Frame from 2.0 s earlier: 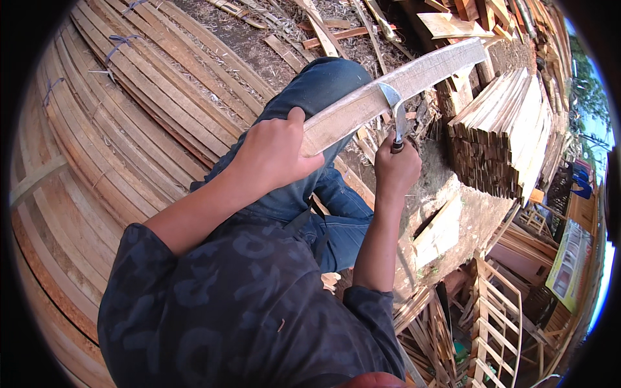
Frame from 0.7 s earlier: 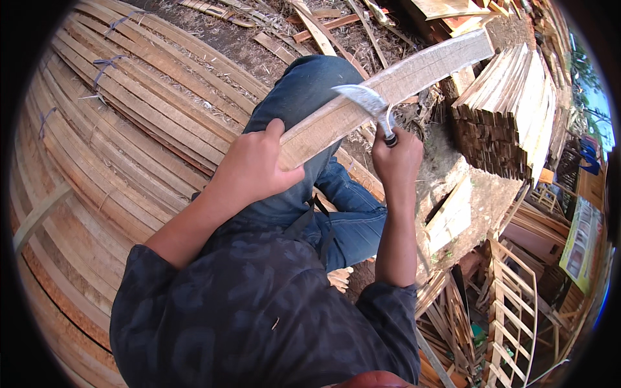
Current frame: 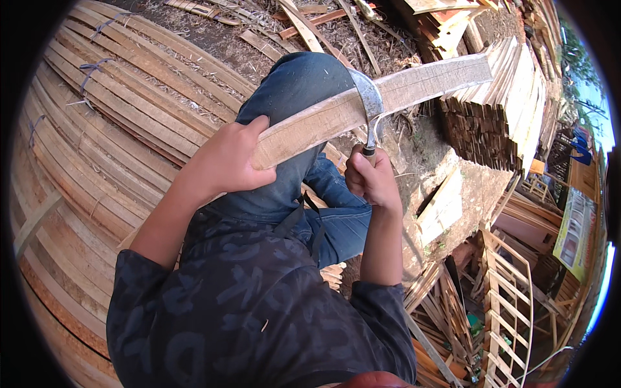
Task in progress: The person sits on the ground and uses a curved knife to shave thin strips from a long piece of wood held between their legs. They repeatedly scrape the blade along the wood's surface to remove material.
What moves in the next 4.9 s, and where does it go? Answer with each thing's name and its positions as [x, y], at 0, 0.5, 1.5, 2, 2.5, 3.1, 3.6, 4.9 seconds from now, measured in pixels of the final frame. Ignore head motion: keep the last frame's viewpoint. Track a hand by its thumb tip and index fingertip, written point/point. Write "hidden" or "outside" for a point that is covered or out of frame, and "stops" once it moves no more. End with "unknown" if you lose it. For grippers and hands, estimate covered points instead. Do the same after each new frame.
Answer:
long wooden plank: [301, 133] [304, 128] [310, 117] [317, 103] [304, 110] [303, 121] [308, 119] [311, 120]
curved knife: [373, 109] [349, 157] [421, 135] [377, 135] [331, 118] [349, 121] [386, 95] [425, 106]
left hand: [267, 168]/[261, 136] [269, 167]/[260, 136] [256, 166]/[249, 141] [266, 163]/[258, 136] [271, 164]/[261, 136] [280, 162]/[265, 132] stops
right hand: [351, 157]/[356, 169] [339, 201]/[347, 208] [407, 156]/[395, 164] [350, 165]/[362, 154] [343, 152]/[357, 133] [356, 157]/[368, 146] [392, 130]/[403, 123] [422, 128]/[421, 135]

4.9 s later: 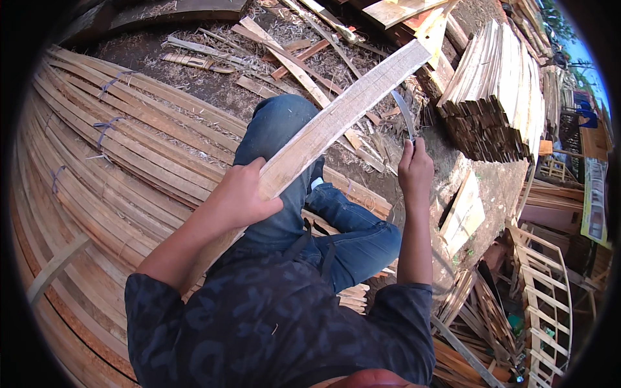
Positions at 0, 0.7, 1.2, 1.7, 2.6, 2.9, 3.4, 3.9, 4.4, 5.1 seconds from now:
long wooden plank: [296, 157] [294, 155] [292, 156] [293, 153] [289, 153] [287, 146] [289, 143] [282, 140] stops
curved knife: [408, 118] [371, 115] [347, 124] [407, 128] [421, 126] [350, 120] [458, 110] [352, 110] [462, 106] [336, 112]
left hand: [275, 198]/[260, 177] [274, 196]/[269, 174] [270, 195]/[273, 172] [267, 199]/[274, 176] [265, 199]/[268, 180] [261, 201]/[264, 181] [256, 199]/[260, 178] [253, 199]/[256, 181] [250, 201]/[251, 183] [260, 196]/[251, 180]
right hand: [408, 141]/[410, 148] [383, 139]/[389, 140] [358, 150]/[367, 147] [398, 154]/[394, 159] [415, 152]/[412, 154] [362, 147]/[373, 144] [454, 126]/[452, 136] [368, 138]/[379, 136] [459, 123]/[459, 132] [353, 138]/[365, 132]

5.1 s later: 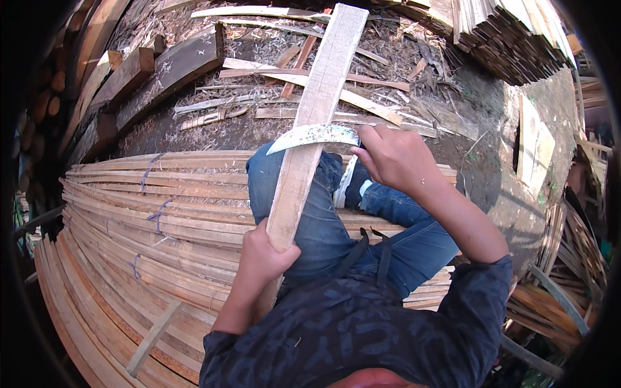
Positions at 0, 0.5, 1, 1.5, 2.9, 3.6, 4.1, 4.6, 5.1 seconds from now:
long wooden plank: [295, 181] [302, 186] [306, 184] [310, 200] [312, 205] [317, 205] [306, 196] stops
curved knife: [325, 134] [394, 51] [359, 172] [336, 145] [331, 171] [530, 66] [347, 142] [359, 98] [311, 168]
left hand: [293, 241]/[282, 227] [294, 242]/[282, 227] [304, 236]/[279, 227] [303, 242]/[284, 235] [300, 245]/[286, 242] [301, 244]/[288, 239] [299, 237]/[286, 229] [301, 235]/[288, 222] [305, 234]/[289, 216]
right hand: [356, 151]/[367, 139] [414, 71]/[426, 69] [357, 191]/[351, 203] [364, 173]/[373, 167] [360, 195]/[367, 184] [535, 98]/[536, 108] [371, 172]/[378, 166] [384, 110]/[398, 102] [345, 183]/[350, 167]

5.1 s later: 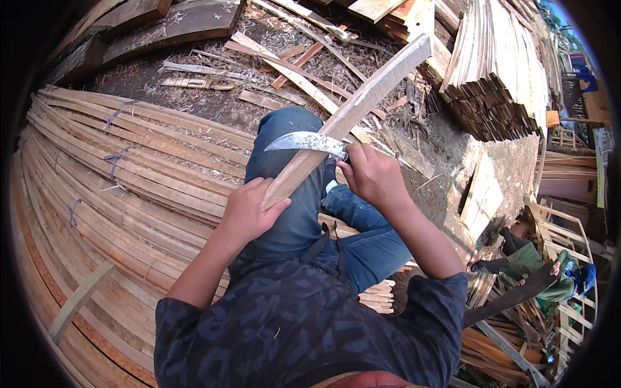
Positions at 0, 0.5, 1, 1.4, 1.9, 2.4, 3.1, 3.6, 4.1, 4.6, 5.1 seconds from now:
long wooden plank: [301, 167] [308, 162] [310, 164] [310, 161] [320, 147] [312, 148] [311, 162] [310, 161] [313, 165] [311, 164] [296, 165]
curved knife: [315, 142] [356, 111] [374, 106] [376, 119] [385, 108] [353, 135] [368, 132] [482, 125] [407, 120] [485, 148] [344, 143]
right hand: [342, 163]/[350, 150] [373, 139]/[384, 130] [383, 134]/[395, 127] [378, 158]/[382, 165] [384, 131]/[394, 142] [356, 170]/[368, 173] [371, 172]/[385, 179] [459, 138]/[459, 153] [399, 150]/[402, 155] [461, 151]/[456, 165] [344, 185]/[350, 175]

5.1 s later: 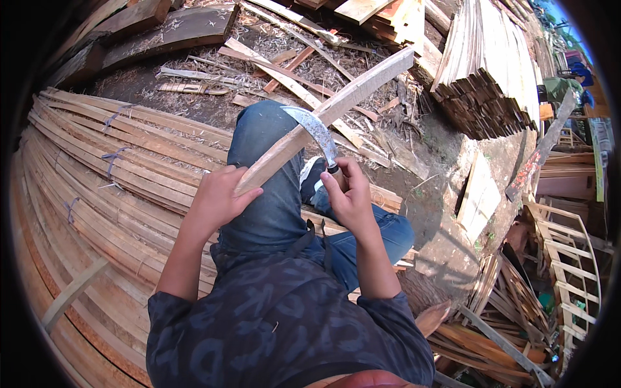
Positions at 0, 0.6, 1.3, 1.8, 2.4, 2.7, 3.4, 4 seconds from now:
long wooden plank: [276, 157] [260, 157] [260, 158] [260, 157] [264, 159] [262, 159] [267, 157] [268, 154]
curved knife: [321, 135] [331, 96] [305, 115] [375, 116] [301, 124] [332, 98] [341, 103] [343, 104]
right hand: [322, 176]/[329, 167] [333, 129]/[338, 124] [312, 138]/[316, 135] [373, 140]/[370, 147] [311, 150]/[319, 144] [338, 125]/[346, 124] [350, 122]/[358, 126] [350, 120]/[357, 124]

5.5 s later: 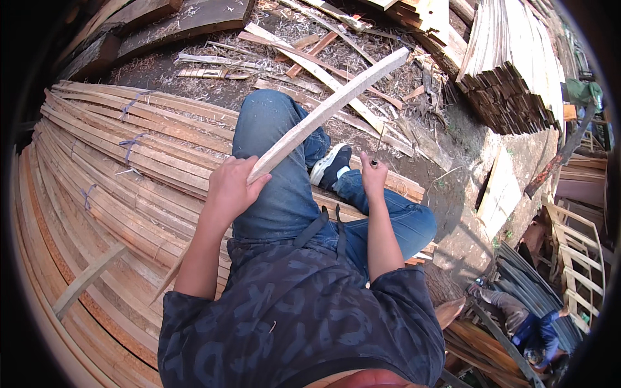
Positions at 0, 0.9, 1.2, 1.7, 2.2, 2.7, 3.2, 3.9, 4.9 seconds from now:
long wooden plank: [283, 145] [288, 144] [288, 143] [292, 150] [293, 149] [293, 150] [293, 155] [291, 155] [279, 143]
curved knife: [378, 145] [407, 47] [342, 99] [374, 75] [360, 101] [410, 67] [359, 117] [428, 112] [338, 91]
left hand: [268, 176]/[256, 166] [263, 183]/[259, 169] [266, 183]/[260, 169] [268, 189]/[262, 168] [267, 190]/[262, 168] [270, 189]/[264, 168] [274, 188]/[265, 166] [274, 185]/[260, 167] [273, 182]/[255, 166]
right hand: [363, 152]/[364, 169] [407, 70]/[414, 78] [353, 110]/[365, 115] [398, 95]/[406, 100] [384, 117]/[389, 121] [423, 87]/[430, 91] [382, 127]/[391, 134] [421, 131]/[426, 143] [366, 105]/[374, 106]

